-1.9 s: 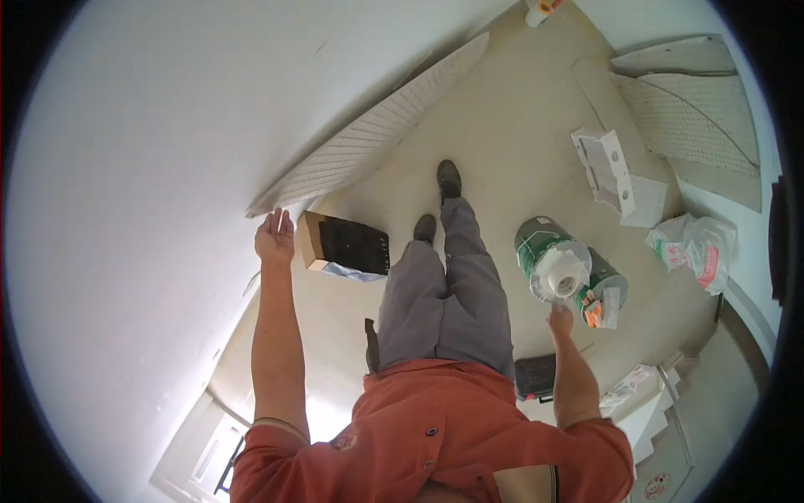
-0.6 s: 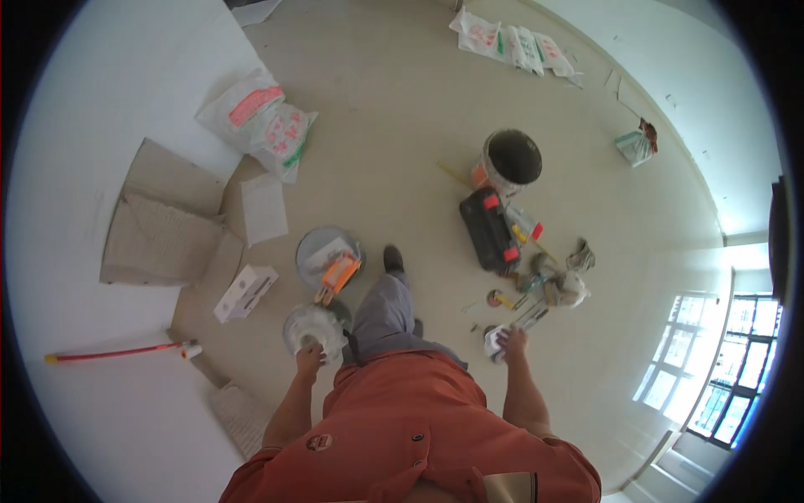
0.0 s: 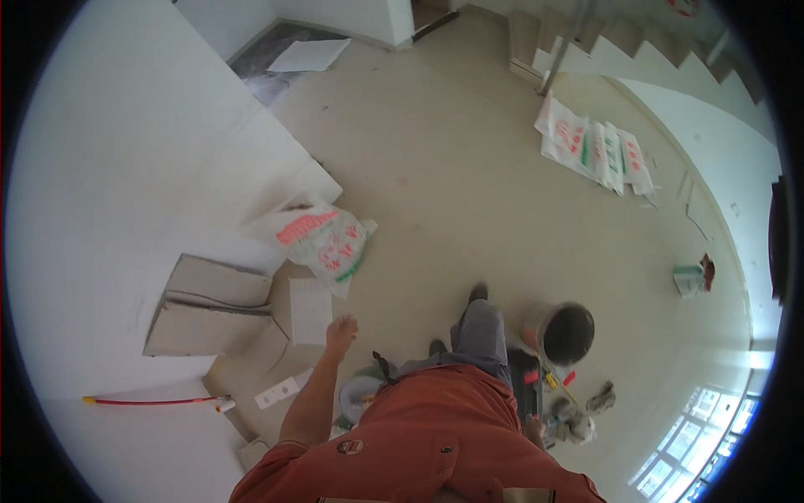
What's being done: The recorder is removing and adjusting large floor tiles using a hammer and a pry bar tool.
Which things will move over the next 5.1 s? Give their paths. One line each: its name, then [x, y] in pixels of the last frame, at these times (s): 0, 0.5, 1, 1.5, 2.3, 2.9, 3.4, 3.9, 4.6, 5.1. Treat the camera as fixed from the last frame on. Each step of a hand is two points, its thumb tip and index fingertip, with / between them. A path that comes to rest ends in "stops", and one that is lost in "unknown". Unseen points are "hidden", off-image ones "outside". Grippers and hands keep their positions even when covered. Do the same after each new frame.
claw hammer with wooden handle: hidden hidden hidden [175, 215] [175, 215] [175, 215] [175, 215] [172, 220] [166, 193] [163, 199]
steel pry bar: hidden hidden hidden [174, 197] [174, 197] [174, 197] [174, 197] [173, 199] [166, 177] [162, 194]
left hand: [352, 324]/[353, 322] [365, 246]/[366, 250] [312, 123]/[313, 131] [298, 98]/[301, 104] [205, 112]/[207, 117] [181, 147]/[184, 149] [170, 206]/[171, 214] [176, 218]/[175, 222] [168, 196]/[169, 195] [162, 216]/[162, 214]
right hand: [528, 411]/[524, 414] [520, 142]/[518, 145] [423, 78]/[425, 80] [358, 21]/[357, 24] [254, 56]/[256, 58] [159, 118]/[162, 119] [173, 184]/[175, 183] [177, 194]/[179, 193] [168, 177]/[172, 175] [165, 194]/[167, 192]

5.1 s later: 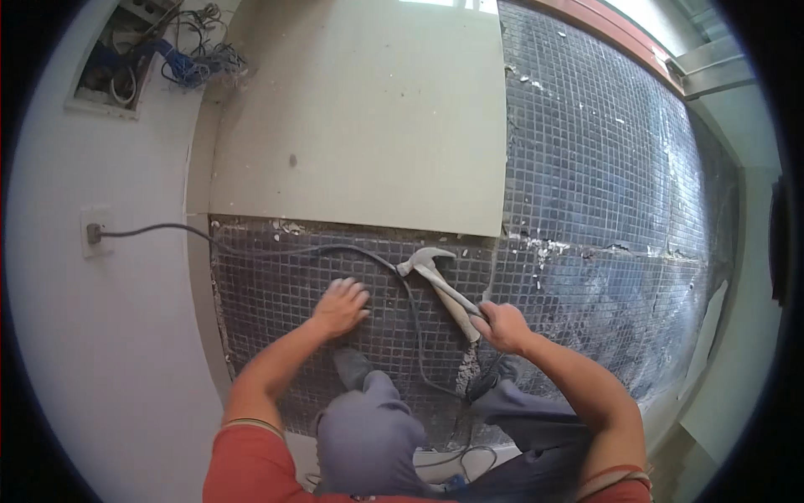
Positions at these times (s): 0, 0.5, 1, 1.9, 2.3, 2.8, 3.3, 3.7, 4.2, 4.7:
steel pry bar: [462, 301] [443, 275] [421, 268] [415, 263] stops
dark gray power cord: [295, 250] [293, 283] [249, 309] stops
left hand: [367, 313]/[367, 294] [382, 281]/[370, 273] [410, 269]/[403, 253] [362, 211]/[369, 211] [368, 213]/[374, 213] [372, 213]/[378, 214] [364, 214]/[370, 215] stops
right hand: [473, 320]/[483, 316] [453, 297]/[464, 294] [429, 284]/[442, 285] [414, 283]/[424, 285] [414, 286]/[423, 289] stops

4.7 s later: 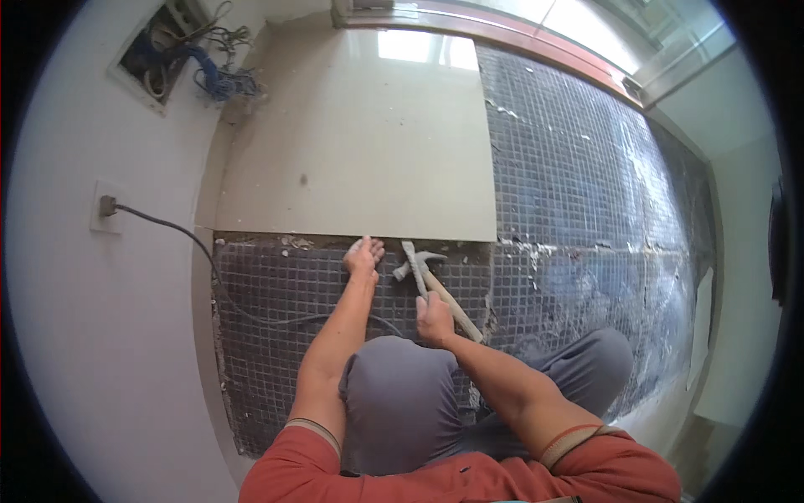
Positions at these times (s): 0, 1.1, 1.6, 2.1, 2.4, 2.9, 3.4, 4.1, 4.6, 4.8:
steel pry bar: [418, 278] [418, 275] [420, 277] [422, 275] [419, 275] [421, 280] [428, 279] [453, 265] [414, 284] [411, 280]
left hand: [366, 238]/[369, 238] [367, 236]/[372, 236] [370, 234]/[375, 235] [371, 236]/[377, 236] [370, 237]/[376, 240] [369, 240]/[375, 245] [374, 241]/[381, 245] [402, 219]/[407, 223] [367, 246]/[372, 248] [366, 244]/[371, 245]
right hand: [420, 299]/[428, 304] [421, 297]/[428, 303] [422, 295]/[427, 299] [422, 291]/[428, 297] [416, 294]/[428, 303] [418, 302]/[431, 310] [421, 320]/[432, 320] [450, 291]/[455, 298] [412, 304]/[425, 312] [410, 301]/[421, 309]

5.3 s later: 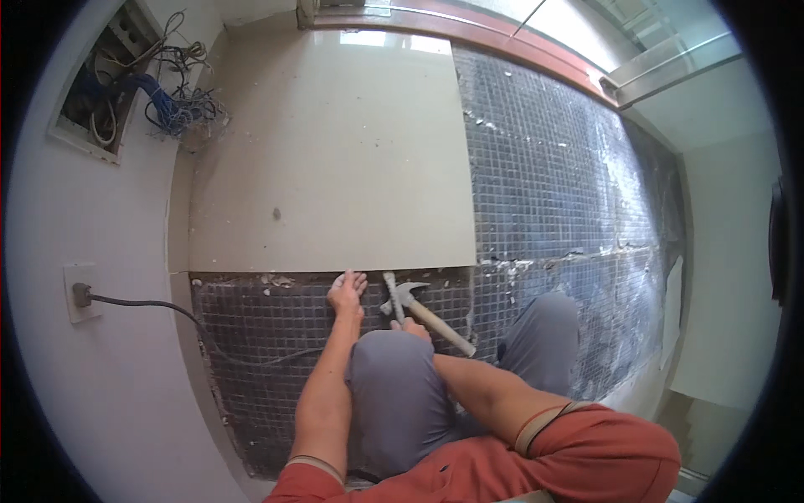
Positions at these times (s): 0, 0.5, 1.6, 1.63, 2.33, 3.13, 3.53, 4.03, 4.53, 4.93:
steel pry bar: [397, 306] [400, 305] [415, 294] [418, 293] [397, 305] stops
left hand: [347, 273]/[352, 275] [351, 270]/[356, 272] [360, 263]/[366, 264] [357, 267]/[363, 268] [354, 267]/[359, 268] [351, 271]/[356, 272] [349, 272]/[352, 273] [345, 271]/[350, 271] [346, 271]/[350, 273] [346, 269]/[348, 266]

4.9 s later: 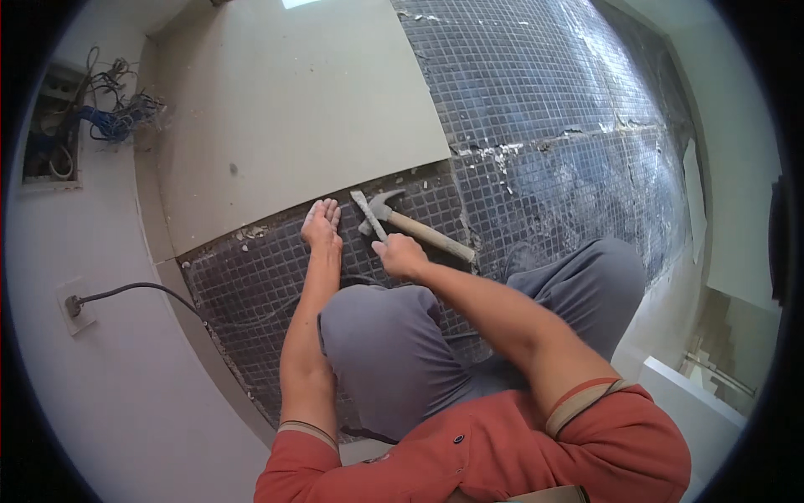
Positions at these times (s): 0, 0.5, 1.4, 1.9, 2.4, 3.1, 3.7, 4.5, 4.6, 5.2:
steel pry bar: [376, 224] [508, 131] [523, 121] stops
large glossy beige floor tile: [289, 103] [289, 103] [289, 103] [270, 97] [267, 97] [274, 103] [278, 102] [280, 101] [281, 102] [287, 105]
left hand: [318, 200]/[322, 197] [344, 180]/[346, 191] [405, 172]/[410, 175] [403, 173]/[402, 172] [399, 177]/[400, 177] [405, 169]/[404, 175] [409, 169]/[407, 175] [415, 172]/[411, 175] stops
right hand: [378, 245]/[392, 251] [508, 148]/[522, 159] [429, 154]/[433, 160] [427, 155]/[435, 154] [423, 157]/[432, 159] [431, 154]/[439, 155] [429, 155]/[442, 156] [435, 154]/[445, 154] stops

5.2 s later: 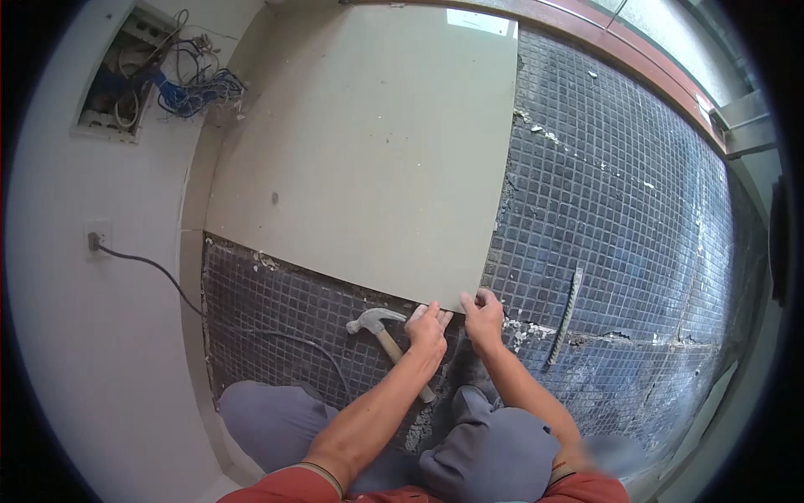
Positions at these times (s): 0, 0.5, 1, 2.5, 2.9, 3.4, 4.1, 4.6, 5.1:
large glossy beige floor tile: [367, 148] [361, 152] [351, 154] [327, 159] [354, 147] [358, 140] [355, 136] [359, 142] [358, 146]
left hand: [434, 301]/[435, 297] [421, 298]/[418, 300] unknown
right hand: [465, 293]/[473, 291] [465, 289]/[488, 264] [413, 283]/[439, 230] [277, 237]/[278, 191] [431, 148]/[469, 117] [431, 182]/[477, 149] [471, 285]/[477, 287] stops

